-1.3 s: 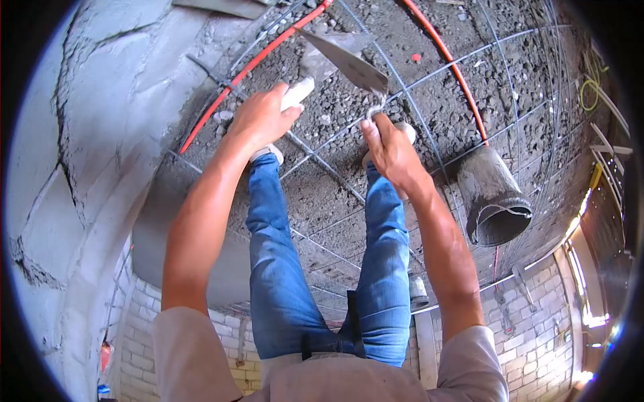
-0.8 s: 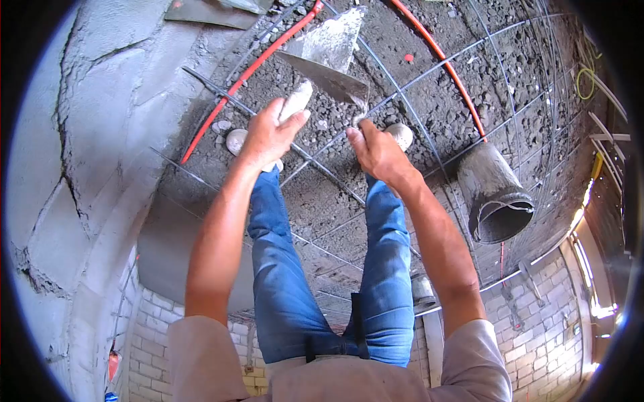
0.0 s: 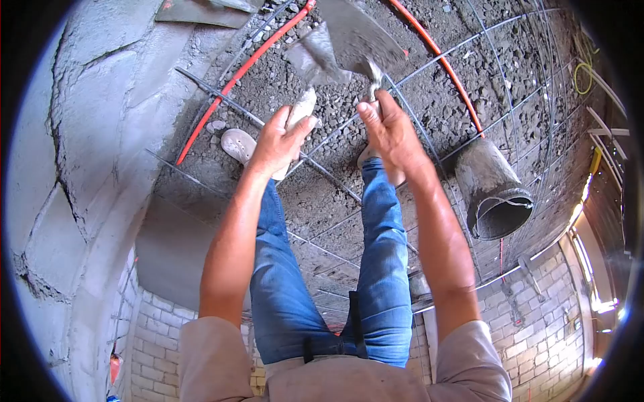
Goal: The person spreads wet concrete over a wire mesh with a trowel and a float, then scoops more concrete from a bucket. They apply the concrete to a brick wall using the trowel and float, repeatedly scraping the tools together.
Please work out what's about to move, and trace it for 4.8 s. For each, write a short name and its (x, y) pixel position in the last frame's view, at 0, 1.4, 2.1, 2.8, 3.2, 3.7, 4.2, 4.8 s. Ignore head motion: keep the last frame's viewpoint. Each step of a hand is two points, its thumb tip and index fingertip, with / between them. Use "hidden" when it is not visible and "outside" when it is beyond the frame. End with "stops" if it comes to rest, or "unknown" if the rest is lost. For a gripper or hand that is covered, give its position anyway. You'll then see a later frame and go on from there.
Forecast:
large trowel with white cement-crusted handle: (314, 72) (326, 91) (328, 97) (327, 105) (317, 102) (307, 82) (301, 69) (298, 80)
pointed trowel with tan wooden handle: (370, 75) (375, 86) (410, 70) (356, 81) (370, 76) (351, 95) (345, 90) (394, 73)
left hand: (311, 118)/(306, 120) (325, 133)/(312, 131) (324, 143)/(315, 140) (282, 142)/(283, 117) (283, 146)/(280, 125) (312, 135)/(303, 123) (321, 112)/(310, 110) (311, 132)/(296, 121)
right hand: (360, 106)/(369, 105) (376, 127)/(385, 123) (396, 98)/(404, 100) (387, 107)/(395, 107) (394, 107)/(402, 110) (371, 115)/(376, 124) (354, 119)/(356, 133) (381, 120)/(383, 114)

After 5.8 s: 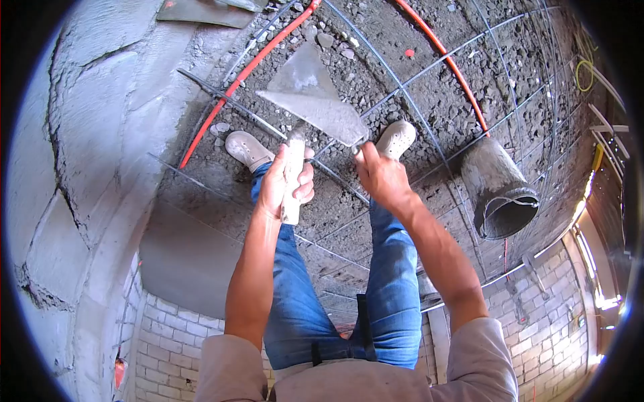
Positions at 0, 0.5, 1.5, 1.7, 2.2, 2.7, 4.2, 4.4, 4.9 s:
large trowel with white cement-crusted handle: (301, 116) (314, 115) (308, 105) (308, 103) (312, 102) (314, 98) (319, 81) (319, 81) (374, 93)
pointed trowel with tan wooden handle: (342, 126) (371, 105) (373, 121) (366, 115) (367, 112) (363, 108) (393, 92) (362, 99) (357, 95)
left hand: (277, 147)/(311, 153) (284, 154)/(318, 164) (295, 127)/(319, 137) (297, 123)/(320, 134) (307, 123)/(316, 136) (321, 127)/(317, 136) (329, 125)/(318, 121) (329, 128)/(317, 123) (331, 151)/(336, 148)
right hand: (361, 158)/(365, 148) (374, 146)/(382, 144) (359, 169)/(367, 165) (358, 167)/(366, 163) (361, 162)/(371, 160) (357, 154)/(367, 155) (363, 131)/(365, 139) (357, 134)/(365, 129) (352, 135)/(348, 131)

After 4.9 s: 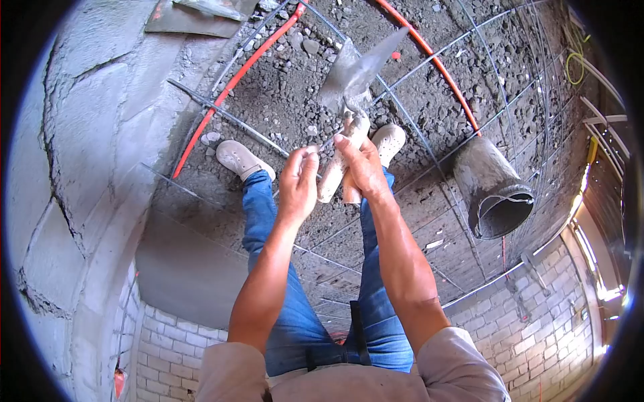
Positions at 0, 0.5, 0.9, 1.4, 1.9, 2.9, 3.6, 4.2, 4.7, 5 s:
large trowel with white cement-crusted handle: (357, 95) (347, 115) (393, 61) (362, 77) (348, 95) (372, 91) (343, 95) (340, 95) (357, 69) (348, 69)
pointed trowel with tan wooden handle: (340, 98) (313, 104) (302, 86) (297, 71) (291, 82) (298, 89) (302, 76) (305, 84) (289, 81) (295, 84)
left hand: (315, 156)/(321, 152) (327, 152)/(334, 152) (301, 132)/(312, 134) (290, 108)/(306, 114) (287, 116)/(301, 123) (291, 124)/(297, 124) (302, 115)/(309, 114) (311, 126)/(314, 129) (265, 130)/(273, 123) (271, 135)/(272, 132)
right hand: (336, 139)/(332, 135) (338, 156)/(333, 150) (362, 118)/(372, 110) (332, 123)/(339, 114) (336, 141)/(344, 132) (364, 125)/(371, 123) (350, 120)/(353, 124) (348, 118)/(354, 123) (382, 103)/(396, 103) (376, 104)/(387, 101)

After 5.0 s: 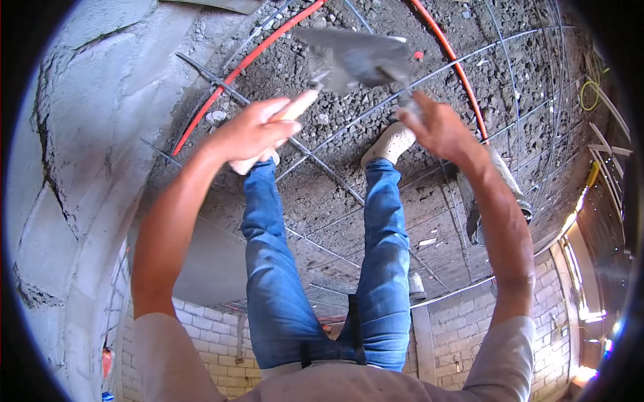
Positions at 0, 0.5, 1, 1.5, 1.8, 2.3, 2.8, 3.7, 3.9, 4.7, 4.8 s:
large trowel with white cement-crusted handle: (380, 68) (379, 71) (455, 46) (387, 64) (377, 72) (350, 106) (381, 75) (363, 93) (366, 79) (359, 133) (357, 131)
pointed trowel with tan wooden handle: (324, 76) (324, 98) (305, 80) (317, 81) (319, 74) (307, 77) (333, 101) (337, 111) (338, 103) (305, 97) (310, 94)
left hand: (293, 128)/(292, 123) (290, 138)/(283, 130) (279, 133)/(277, 126) (309, 133)/(300, 134) (328, 129)/(324, 126) (326, 120)/(320, 120) (299, 152)/(298, 131) (303, 144)/(297, 131) (304, 146)/(302, 128) (289, 131)/(309, 147) (296, 135)/(311, 153)
right hand: (406, 110)/(414, 106) (408, 114)/(418, 104) (444, 90)/(452, 91) (388, 106)/(396, 109) (373, 110)/(379, 120) (354, 134)/(356, 146) (405, 114)/(419, 99) (385, 124)/(398, 102) (385, 122)/(401, 113) (371, 178)/(381, 160) (373, 176)/(382, 157)

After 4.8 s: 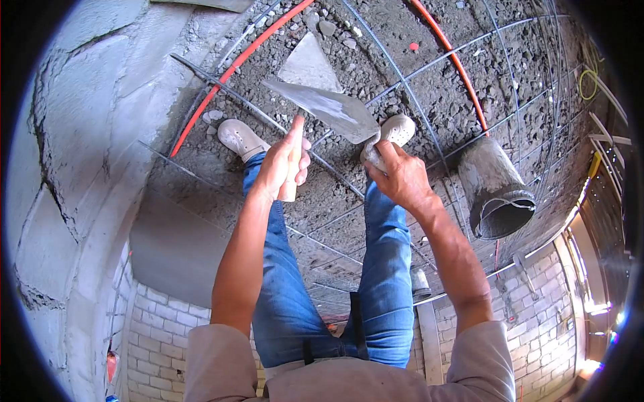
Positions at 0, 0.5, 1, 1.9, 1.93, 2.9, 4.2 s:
large trowel with white cement-crusted handle: (352, 122) (395, 90) (373, 97) (233, 55) (233, 52) (220, 78) (266, 63)
pointed trowel with tan wooden handle: (304, 86) (313, 97) (307, 60) (202, 70) (202, 70) (193, 72) (195, 91)
left hand: (291, 128)/(307, 146) (305, 139)/(314, 153) (291, 100)/(302, 104) (192, 101)/(208, 106) (192, 101)/(208, 106) (184, 98)/(202, 106) (189, 131)/(205, 131)
right hand: (371, 167)/(379, 148) (386, 132)/(400, 121) (364, 140)/(376, 128) (234, 95)/(251, 86) (232, 91)/(249, 83) (226, 115)/(243, 104) (258, 105)/(280, 98)

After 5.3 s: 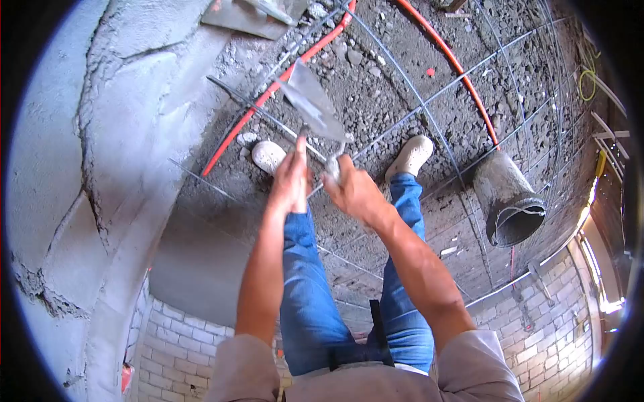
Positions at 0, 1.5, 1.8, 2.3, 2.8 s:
large trowel with white cement-crusted handle: (327, 126) (433, 121) (372, 154) (407, 124) (395, 156)
pointed trowel with tan wooden handle: (304, 109) (334, 124) (331, 111) (321, 121) (240, 74)
left hand: (302, 148)/(308, 160) (310, 162)/(321, 167) (319, 154)/(325, 160) (303, 169)/(307, 168) (205, 96)/(209, 84)
right hand: (328, 174)/(343, 165) (421, 163)/(427, 158) (373, 195)/(386, 187) (389, 155)/(394, 161) (382, 184)/(390, 187)

